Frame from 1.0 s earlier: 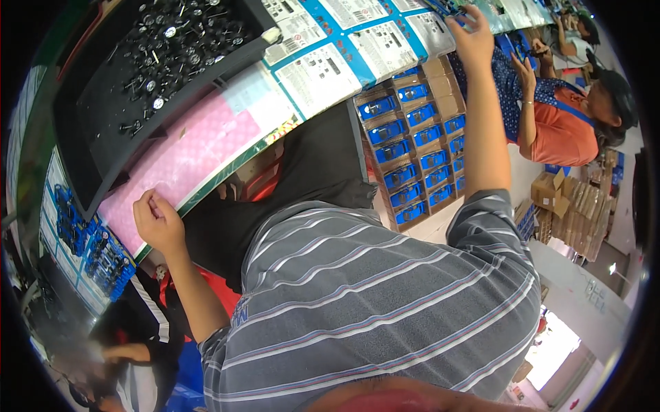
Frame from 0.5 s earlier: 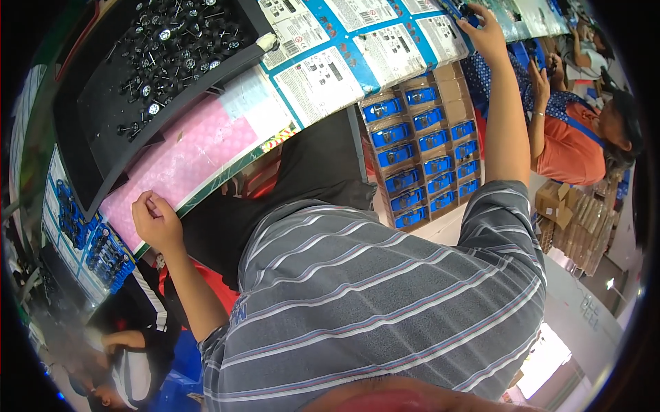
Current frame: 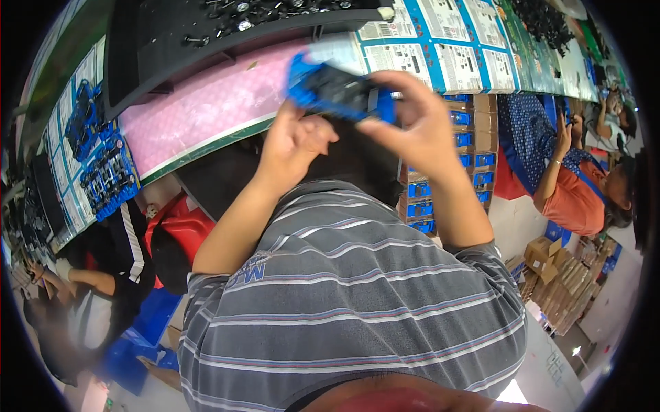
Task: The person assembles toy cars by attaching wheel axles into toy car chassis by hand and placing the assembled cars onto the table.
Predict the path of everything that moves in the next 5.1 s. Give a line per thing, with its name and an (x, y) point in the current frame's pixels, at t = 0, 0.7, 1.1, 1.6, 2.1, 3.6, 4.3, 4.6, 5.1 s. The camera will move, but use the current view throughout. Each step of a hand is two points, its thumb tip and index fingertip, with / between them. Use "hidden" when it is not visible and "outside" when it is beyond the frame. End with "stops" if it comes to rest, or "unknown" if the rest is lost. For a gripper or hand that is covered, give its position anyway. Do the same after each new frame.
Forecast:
blue toy car: (338, 91) (238, 129) (249, 127) (227, 147) (108, 202) (94, 187) stops
metal axle with black wheels: hidden hidden (221, 122) (196, 138) (92, 213) hidden hidden hidden hidden
left hand: (324, 131)/(320, 95) (250, 136)/(258, 130) (269, 137)/(266, 114) (232, 165)/(226, 130) (101, 215)/(95, 201) (199, 125)/(195, 113) (205, 124)/(199, 115) (204, 124)/(197, 117) (198, 129)/(191, 120)
right hand: (365, 125)/(374, 79) outside (227, 112)/(229, 98) (306, 51)/(308, 46) (318, 51)/(319, 49) outside (399, 43)/(413, 33) (402, 55)/(415, 41) (505, 51)/(519, 49)

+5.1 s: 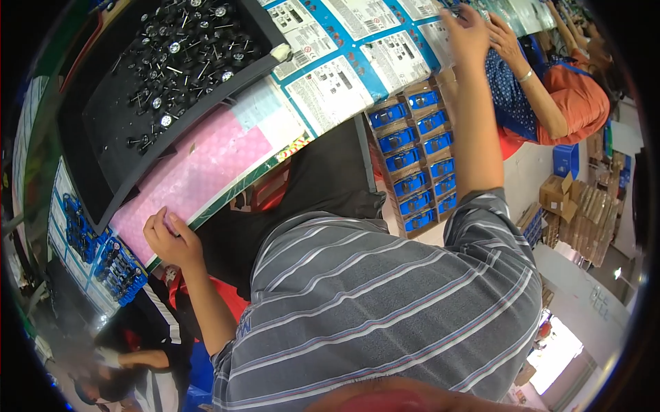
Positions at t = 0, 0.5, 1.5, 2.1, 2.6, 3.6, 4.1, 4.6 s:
blue toy car: hidden (466, 14) (204, 189) (209, 187) (186, 236) (82, 263) (77, 270) (77, 270)
metal axle with black wheels: hidden hidden hidden (181, 214) (166, 234) hidden hidden hidden
left hand: (173, 215)/(165, 209) (170, 215)/(162, 210) (217, 199)/(219, 178) (230, 207)/(215, 186) (194, 248)/(172, 221) (80, 254)/(84, 249) (75, 259)/(67, 266) (173, 192)/(159, 184)
right hand: (442, 14)/(457, 5) (461, 16)/(471, 5) (216, 78)/(186, 47) (195, 224)/(169, 196) (221, 161)/(214, 153) (255, 108)/(254, 102) (255, 110)/(252, 107) (175, 35)/(184, 20)

